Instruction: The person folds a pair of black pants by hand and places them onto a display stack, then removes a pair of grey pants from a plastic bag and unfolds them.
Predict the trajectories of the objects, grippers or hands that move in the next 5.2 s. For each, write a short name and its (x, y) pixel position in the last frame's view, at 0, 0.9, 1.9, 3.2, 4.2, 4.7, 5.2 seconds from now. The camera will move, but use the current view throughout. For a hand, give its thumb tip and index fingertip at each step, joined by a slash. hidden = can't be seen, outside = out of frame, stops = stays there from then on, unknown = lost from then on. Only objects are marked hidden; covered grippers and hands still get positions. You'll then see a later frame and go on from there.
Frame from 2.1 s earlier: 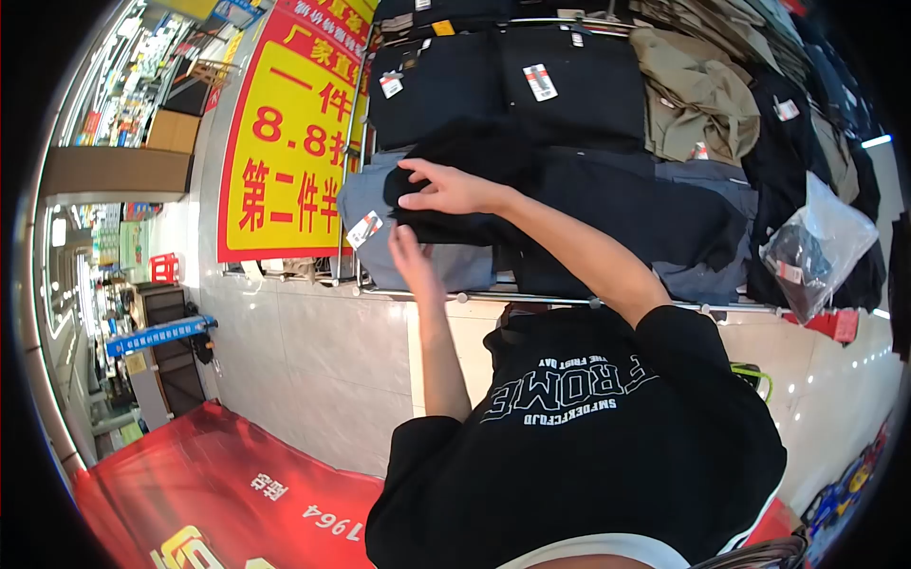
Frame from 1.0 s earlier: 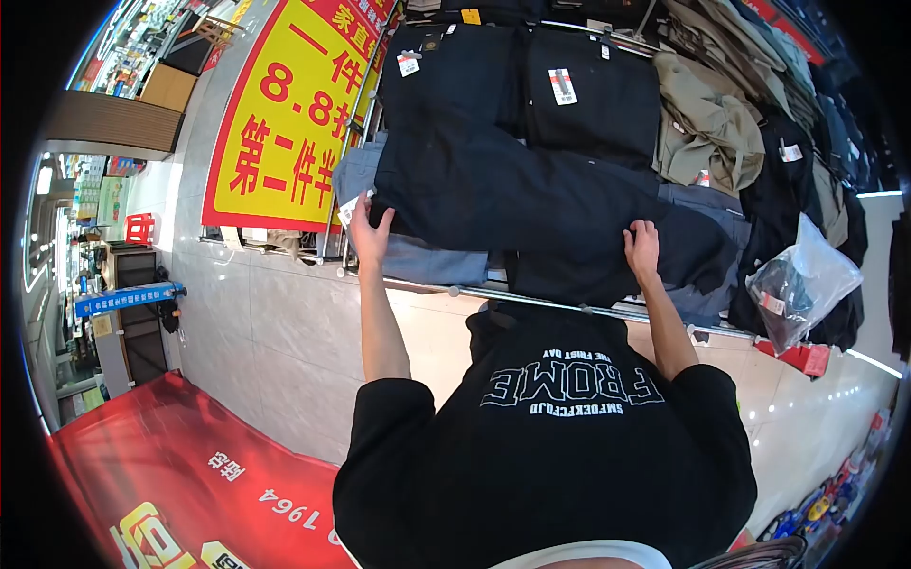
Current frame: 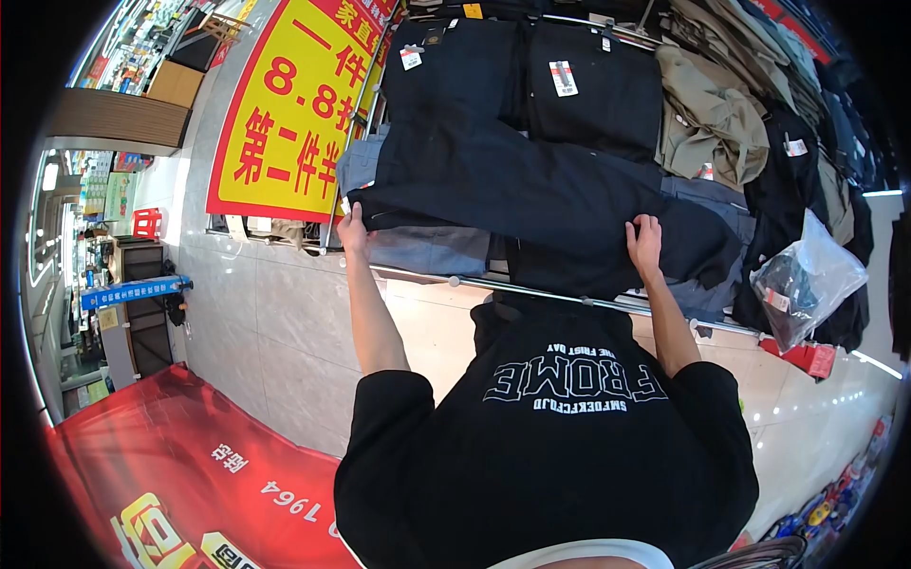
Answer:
black pants: (530, 189) (532, 191) (541, 195) (552, 203) (501, 194) (498, 184) (528, 194)
left hand: (358, 204)/(367, 210) (368, 213)/(372, 222) (376, 204)/(364, 202) (375, 229)/(367, 229) (393, 237)/(389, 235) (388, 240)/(380, 237) (396, 245)/(376, 249)
right hand: (631, 223)/(637, 221) (632, 223)/(639, 222) (634, 224)/(640, 223) (633, 224)/(641, 223) (522, 143)/(525, 143) (526, 163)/(531, 149) (597, 236)/(613, 218)

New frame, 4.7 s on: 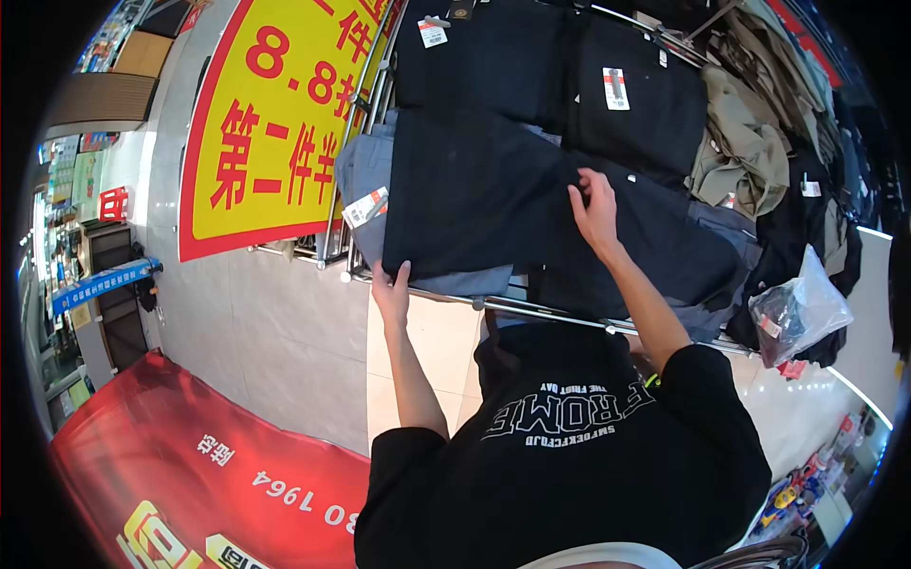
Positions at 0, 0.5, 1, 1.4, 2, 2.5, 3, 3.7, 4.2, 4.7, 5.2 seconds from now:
black pants: (541, 209) (567, 219) (581, 225) (574, 226) (566, 228) (570, 227) (563, 217) (571, 227) (568, 223) (560, 216) (570, 224)
left hand: (406, 261)/(394, 254) (413, 265)/(387, 266) (404, 268)/(390, 266) (401, 257)/(393, 268) (404, 282)/(386, 260) (388, 221)/(371, 213) (393, 260)/(390, 252) (395, 245)/(393, 246) (399, 255)/(369, 249) (398, 248)/(381, 240) (408, 245)/(396, 234)
right hand: (574, 188)/(582, 174) (630, 268)/(648, 251) stops

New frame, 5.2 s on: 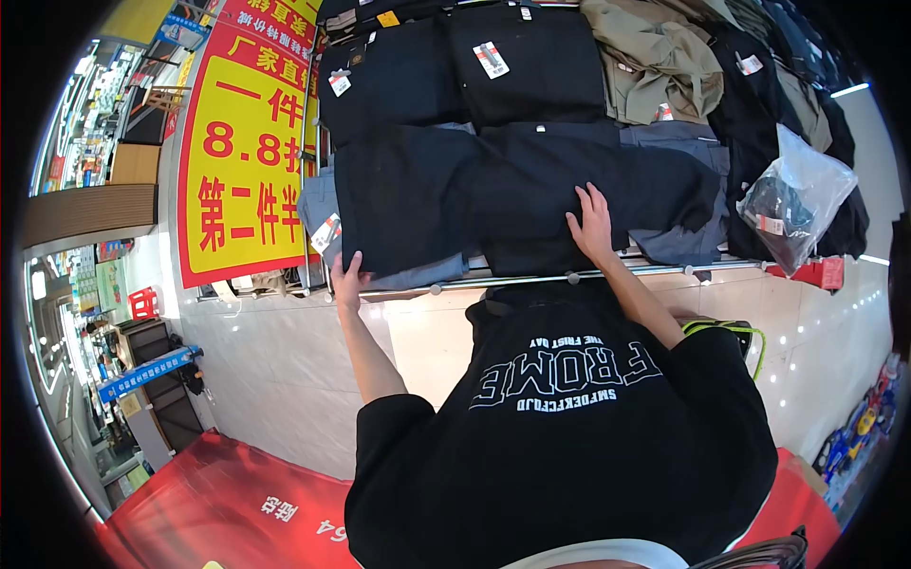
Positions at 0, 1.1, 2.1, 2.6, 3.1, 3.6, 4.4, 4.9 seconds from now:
black pants: (498, 192) (569, 181) (597, 185) (603, 186) (616, 185) (600, 184) stops
left hand: (358, 252)/(349, 248) (578, 252)/(576, 234) (593, 263)/(594, 246) (594, 264)/(595, 247) (593, 266)/(594, 248) (593, 265)/(593, 247) (595, 267)/(596, 248) (604, 264)/(608, 241)

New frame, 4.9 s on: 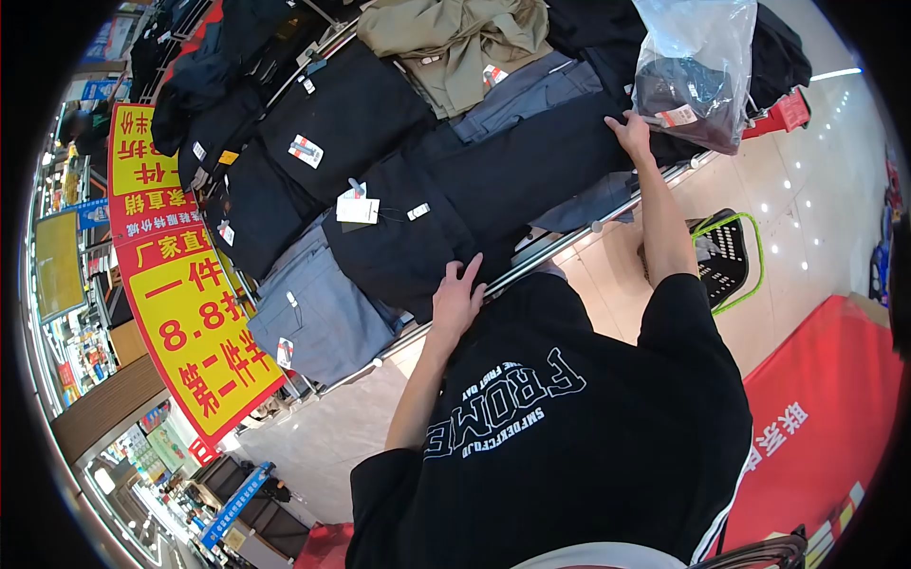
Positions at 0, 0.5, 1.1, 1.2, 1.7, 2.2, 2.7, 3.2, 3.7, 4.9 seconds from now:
black pants: (458, 199) (487, 185) (492, 178) (495, 169) (446, 203) (431, 219) (401, 234) (388, 238) (379, 241) (405, 240)
left hand: (483, 285)/(477, 260) (493, 155)/(489, 141) (496, 139)/(487, 126) (494, 148)/(483, 136) (481, 252)/(459, 248) (458, 258)/(446, 259) (416, 280)/(412, 262) (409, 279)/(405, 260) (431, 271)/(428, 248) (377, 281)/(368, 284)
right hand: (607, 118)/(623, 111) (624, 112)/(634, 106) (613, 122)/(621, 125) (606, 122)/(616, 122) (504, 179)/(514, 164) (542, 167)/(561, 163) (425, 243)/(430, 227) (393, 258)/(399, 241) (382, 230)/(392, 221) (417, 202)/(430, 197)

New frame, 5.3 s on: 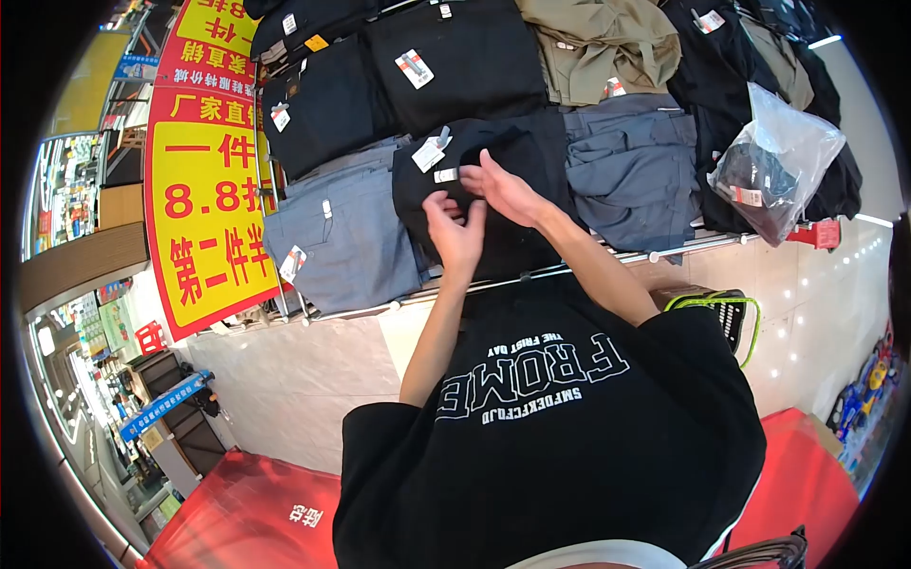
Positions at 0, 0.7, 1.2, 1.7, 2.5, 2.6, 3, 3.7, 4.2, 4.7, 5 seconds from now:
black pants: (470, 192) (485, 175) (472, 169) (474, 186) (479, 178) (477, 174) (480, 168) (484, 188) (516, 190) (531, 191) (530, 195)
left hand: (479, 205)/(449, 193) (451, 179)/(444, 188) (516, 181)/(479, 169) (407, 211)/(402, 215) (405, 138)/(407, 148) (406, 128)/(408, 133) (420, 124)/(404, 123) (432, 216)/(433, 216) (486, 279)/(474, 283) (475, 196)/(450, 184) (474, 215)/(473, 209)
right hand: (481, 158)/(455, 172) (474, 207)/(469, 200) (458, 211)/(451, 207) (539, 202)/(533, 203) (536, 114)/(545, 128) (534, 111)/(546, 127) (533, 112)/(547, 114) (529, 208)/(548, 200) (576, 136)/(588, 115) (582, 206)/(615, 204) (590, 200)/(587, 198)

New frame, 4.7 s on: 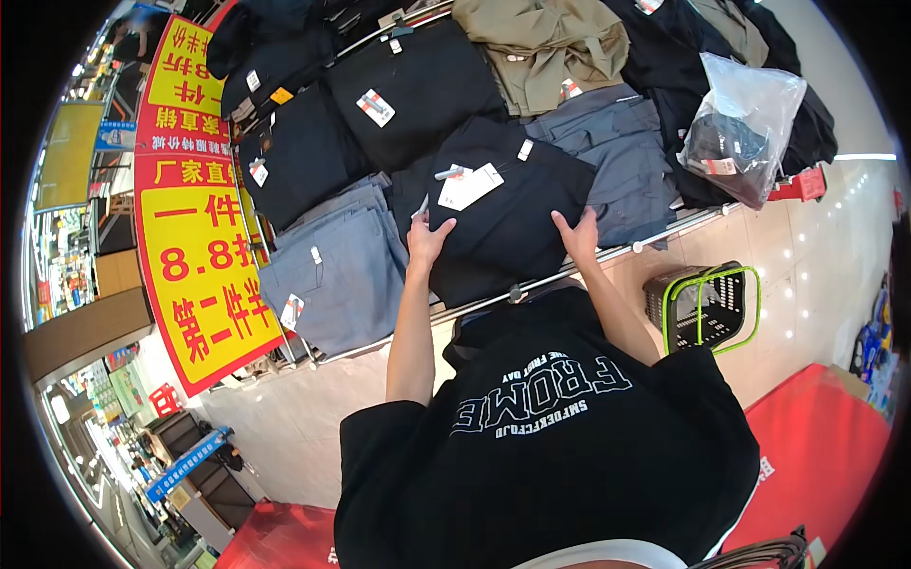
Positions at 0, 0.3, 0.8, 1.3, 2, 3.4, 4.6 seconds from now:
black pants: (505, 206) (504, 211) (492, 237) (493, 234) (477, 216) (395, 77) (395, 71)
left hand: (452, 221)/(428, 213) (453, 240)/(452, 234) (434, 260)/(413, 261) (431, 210)/(409, 202) (418, 189)/(416, 185) (393, 84)/(369, 70) (389, 74)/(367, 63)
right hand: (557, 211)/(589, 203) (563, 204)/(561, 203) (546, 210)/(546, 202) (549, 206)/(549, 194) (532, 176)/(535, 166) (416, 69)/(428, 38) (417, 61)/(427, 34)

